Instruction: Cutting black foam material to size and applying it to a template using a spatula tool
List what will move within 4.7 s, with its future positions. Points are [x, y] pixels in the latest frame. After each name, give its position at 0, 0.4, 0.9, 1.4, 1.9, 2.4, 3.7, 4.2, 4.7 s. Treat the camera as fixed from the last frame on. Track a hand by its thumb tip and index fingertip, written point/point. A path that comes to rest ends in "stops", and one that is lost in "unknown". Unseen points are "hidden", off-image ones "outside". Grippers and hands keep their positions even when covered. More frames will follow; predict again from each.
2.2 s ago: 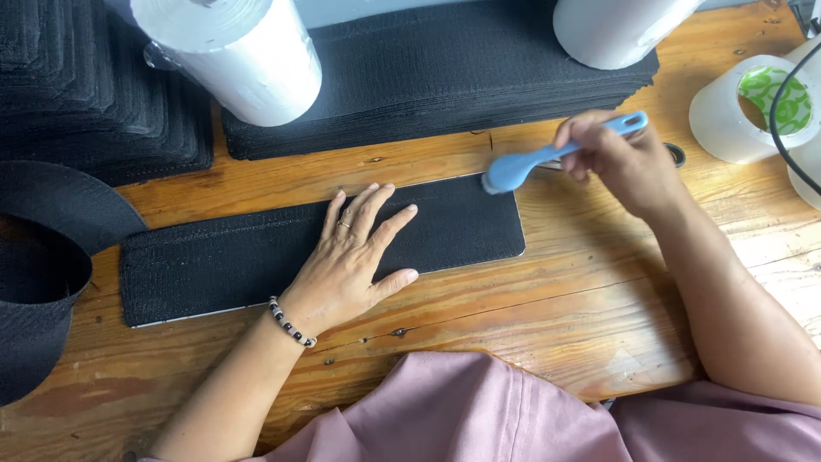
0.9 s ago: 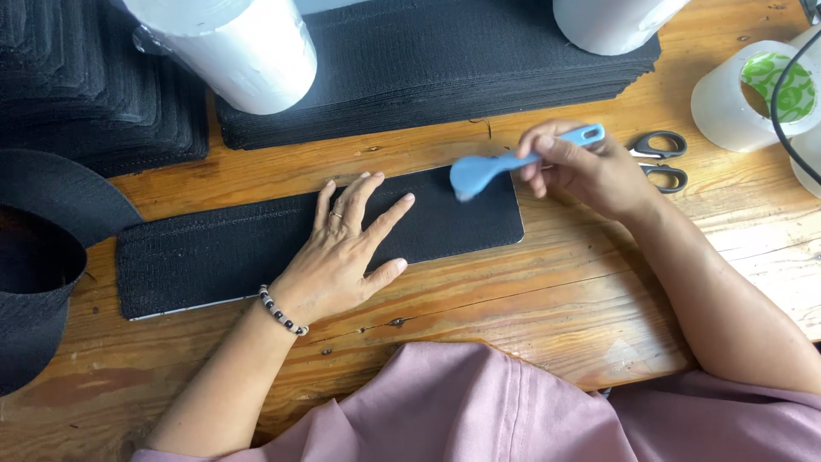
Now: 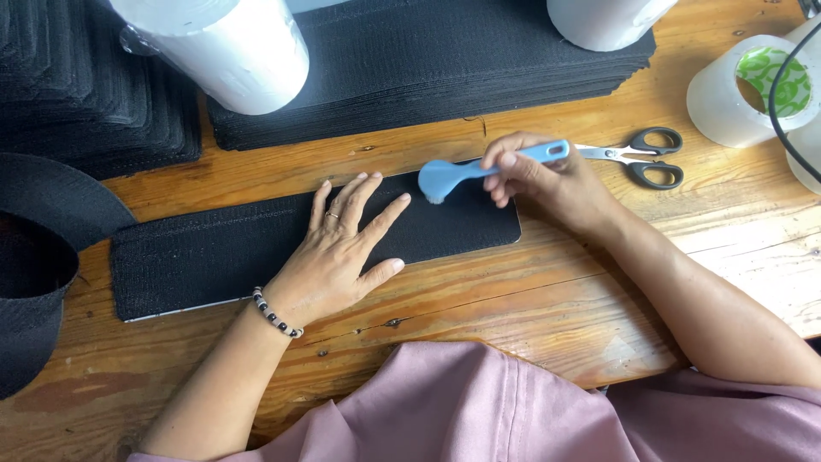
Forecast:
light blue plastic brush: [482, 168] [497, 157] [548, 134] [541, 143] [528, 178] [527, 200] [475, 183] [482, 175] [489, 215]
right hand: [498, 159]/[485, 169] [518, 146]/[502, 158] [574, 107]/[556, 127] [566, 108]/[547, 136] [547, 145]/[531, 175] [543, 166]/[530, 199] [503, 175]/[472, 183] [500, 162]/[480, 173] [502, 197]/[485, 215]

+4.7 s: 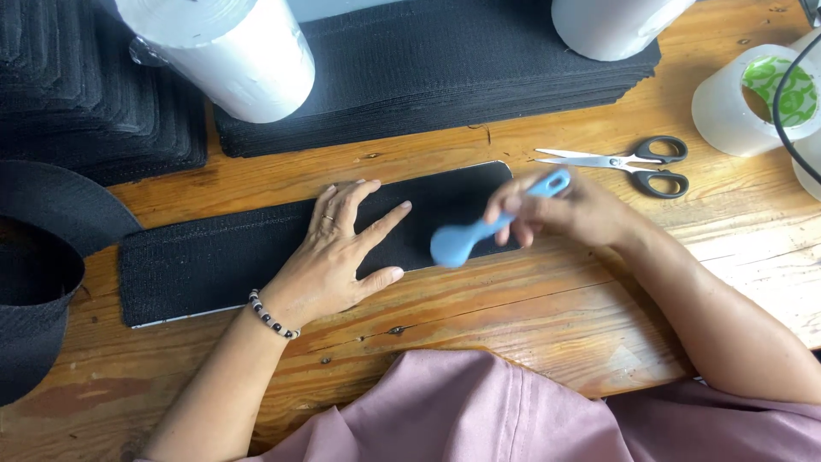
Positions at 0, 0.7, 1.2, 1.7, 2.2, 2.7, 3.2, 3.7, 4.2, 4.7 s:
light blue plastic brush: [493, 223] [507, 214] [509, 176] [525, 159] [539, 166] [540, 178] [532, 192] [547, 165] [547, 167] [539, 191]
right hand: [507, 205]/[489, 223] [518, 192]/[503, 215] [529, 157]/[506, 177] [547, 136]/[521, 156] [558, 128]/[536, 163] [557, 139]/[541, 173] [549, 157]/[531, 191] [572, 133]/[548, 160] [571, 132]/[551, 161] [558, 159]/[541, 191]

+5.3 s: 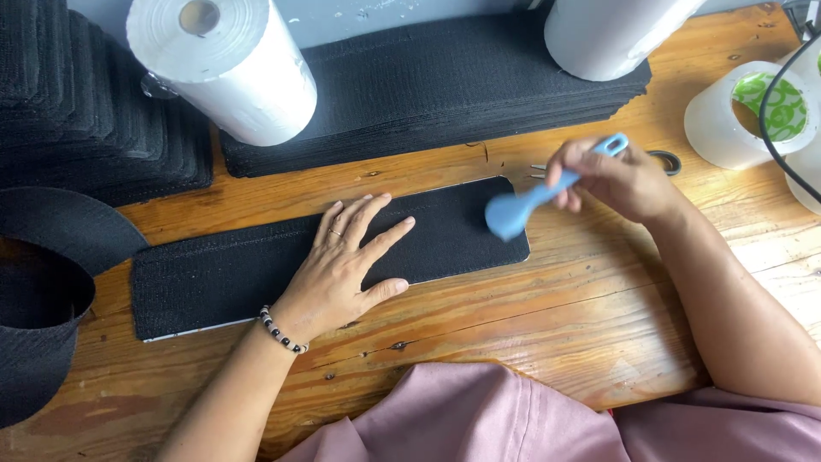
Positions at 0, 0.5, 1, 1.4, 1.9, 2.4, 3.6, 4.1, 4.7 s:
light blue plastic brush: [546, 190] [522, 187] [512, 166] [521, 171] [564, 148] [563, 153] [556, 146] [531, 170] [492, 220]
black foam strip on white template: [331, 261] [331, 261] [332, 261] [334, 260] [334, 259] [334, 260] [343, 256] [348, 255] [355, 252]
right hand: [567, 156]/[550, 186] [545, 161]/[523, 183] [538, 155]/[515, 162] [547, 146]/[521, 165] [593, 115]/[566, 139] [590, 118]/[565, 145] [591, 115]/[562, 139] [556, 141]/[529, 164] [509, 195]/[489, 216]

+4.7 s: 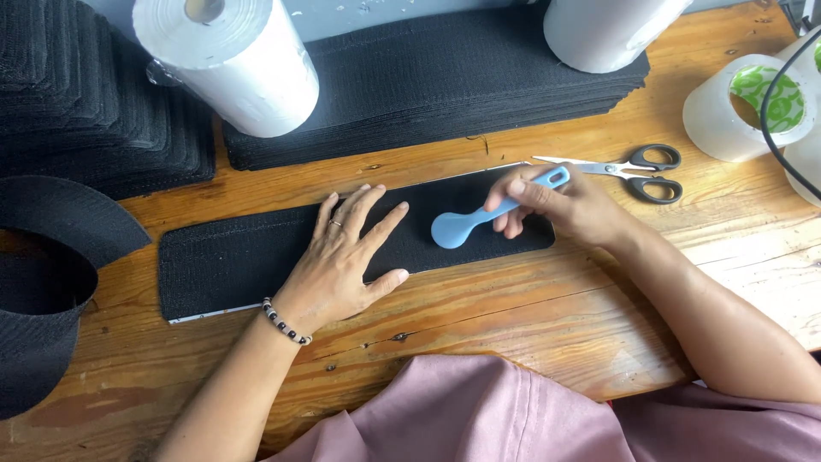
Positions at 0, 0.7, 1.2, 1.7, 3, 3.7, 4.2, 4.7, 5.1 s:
light blue plastic brush: [493, 212] [528, 151] [569, 138] [535, 191] [575, 147] [598, 124] [548, 171] [534, 163] [512, 189]
black-handled scissors: [617, 169] [617, 169] [617, 169] [617, 169] [604, 170] [628, 161] [647, 152] stops
right hand: [510, 187]/[490, 209] [555, 127]/[529, 146] [598, 107]/[572, 132] [549, 152]/[532, 186] [603, 103]/[589, 131] [636, 82]/[616, 108] [572, 129]/[552, 161] [560, 132]/[538, 157] [531, 164]/[514, 185]

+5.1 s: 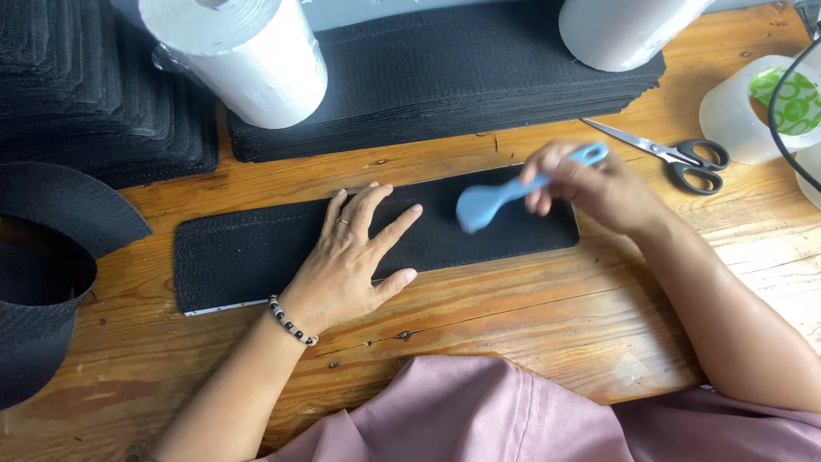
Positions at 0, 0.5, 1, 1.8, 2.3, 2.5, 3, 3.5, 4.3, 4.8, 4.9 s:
light blue plastic brush: [522, 187] [519, 171] [518, 169] [517, 196] [562, 163] [612, 132] [577, 145] [589, 140] [553, 167] [542, 163] [536, 165]
right hand: [543, 162]/[524, 184] [548, 154]/[527, 174] [547, 149]/[520, 166] [539, 173]/[517, 192] [588, 130]/[566, 155] [642, 92]/[616, 122] [605, 112]/[576, 138] [618, 101]/[591, 132] [579, 130]/[553, 160] [572, 130]/[543, 157] [567, 133]/[539, 160]

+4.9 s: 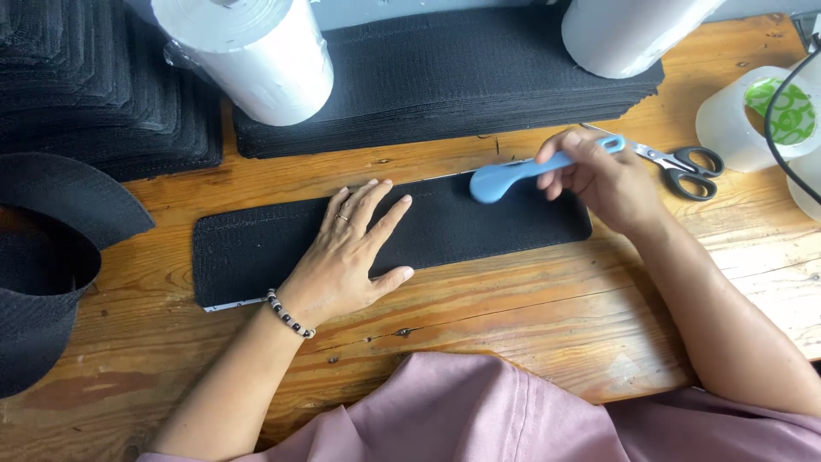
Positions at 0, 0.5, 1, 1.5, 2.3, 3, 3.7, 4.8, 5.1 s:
light blue plastic brush: [536, 167] [528, 174] [505, 202] [493, 212] [506, 166] [481, 211] [485, 154] [450, 221] [472, 167]
black foam strip on white template: [393, 235] [392, 232] [403, 229] [404, 230] [413, 227] [423, 223] [436, 221] stops
left hand: [408, 270]/[410, 199] [408, 274]/[408, 201] [413, 269]/[409, 202] [409, 273]/[410, 204] [408, 273]/[410, 202] [405, 270]/[400, 197] [411, 267]/[403, 195] [409, 268]/[393, 179] [409, 266]/[393, 177]
right hand: [568, 137]/[539, 162] [562, 144]/[531, 162] [524, 163]/[504, 189] [512, 178]/[492, 200] [535, 142]/[505, 159] [501, 179]/[482, 199] [516, 127]/[488, 139] [467, 190]/[449, 211] [498, 143]/[472, 159]

